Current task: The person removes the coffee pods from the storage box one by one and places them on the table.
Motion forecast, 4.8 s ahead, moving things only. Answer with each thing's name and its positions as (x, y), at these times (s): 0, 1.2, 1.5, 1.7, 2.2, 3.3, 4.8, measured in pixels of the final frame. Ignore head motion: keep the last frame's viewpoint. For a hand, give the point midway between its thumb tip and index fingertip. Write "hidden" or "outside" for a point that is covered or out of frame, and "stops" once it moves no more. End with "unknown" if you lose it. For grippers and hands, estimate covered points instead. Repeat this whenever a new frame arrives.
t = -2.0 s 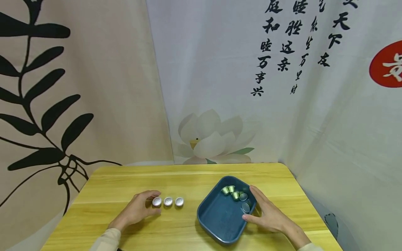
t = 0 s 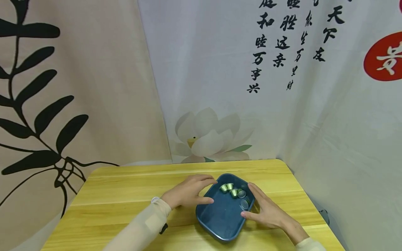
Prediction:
green coffee pod with silver top: (234, 193) (234, 193) (235, 193) (234, 194) (231, 195) (233, 189) (191, 191)
left hand: (212, 191) (232, 192) (233, 194) (231, 195) (229, 195) (231, 192) (191, 193)

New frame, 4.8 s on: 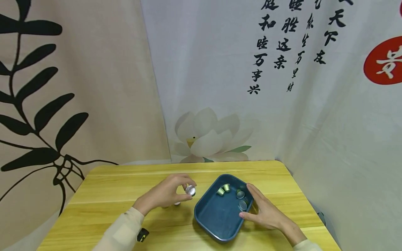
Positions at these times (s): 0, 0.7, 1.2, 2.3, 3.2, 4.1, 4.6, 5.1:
green coffee pod with silver top: (191, 190) (162, 191) (148, 191) (142, 199) stops
left hand: (191, 193) (163, 192) (149, 192) (143, 201) (144, 203) (145, 201) (147, 193) (156, 189)

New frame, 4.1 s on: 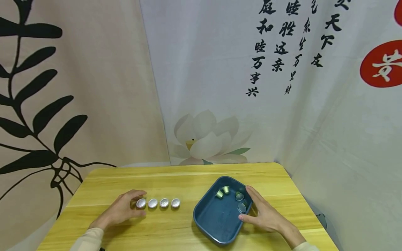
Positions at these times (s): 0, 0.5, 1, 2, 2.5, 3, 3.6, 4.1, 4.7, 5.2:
left hand: (144, 204) (145, 196) (155, 191) (194, 191) (211, 194) (220, 192) (220, 194) (218, 195) stops

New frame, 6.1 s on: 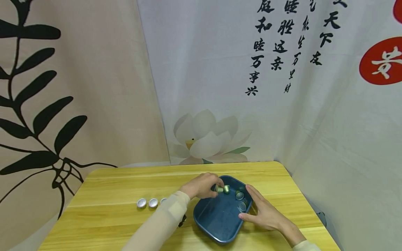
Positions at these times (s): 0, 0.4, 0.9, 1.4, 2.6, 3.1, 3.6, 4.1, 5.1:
green coffee pod with silver top: (220, 190) (215, 189) (199, 188) (184, 190) (170, 210) (173, 214) stops
left hand: (217, 191) (212, 190) (197, 190) (181, 192) (170, 211) (173, 216) (174, 216) (173, 216) (170, 216)

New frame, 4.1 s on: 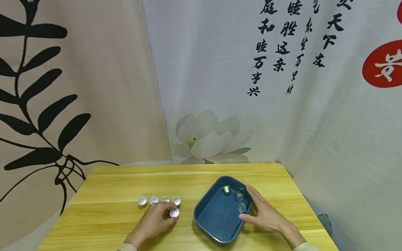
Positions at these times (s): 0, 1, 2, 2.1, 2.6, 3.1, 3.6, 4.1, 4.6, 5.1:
left hand: (174, 215) (171, 214) (184, 201) (187, 200) (203, 196) (218, 192) (226, 190) (225, 190) (223, 190) (220, 192)

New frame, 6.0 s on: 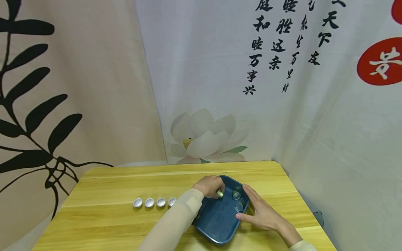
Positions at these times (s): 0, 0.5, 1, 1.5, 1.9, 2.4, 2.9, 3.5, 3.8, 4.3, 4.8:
green coffee pod with silver top: (220, 194) (220, 189) (220, 183) (217, 186) (209, 190) (194, 197) (173, 204) (157, 209) (158, 211) stops
left hand: (217, 195) (218, 192) (218, 185) (215, 188) (208, 192) (192, 198) (174, 205) (159, 211) (159, 212) (159, 216) (160, 216)

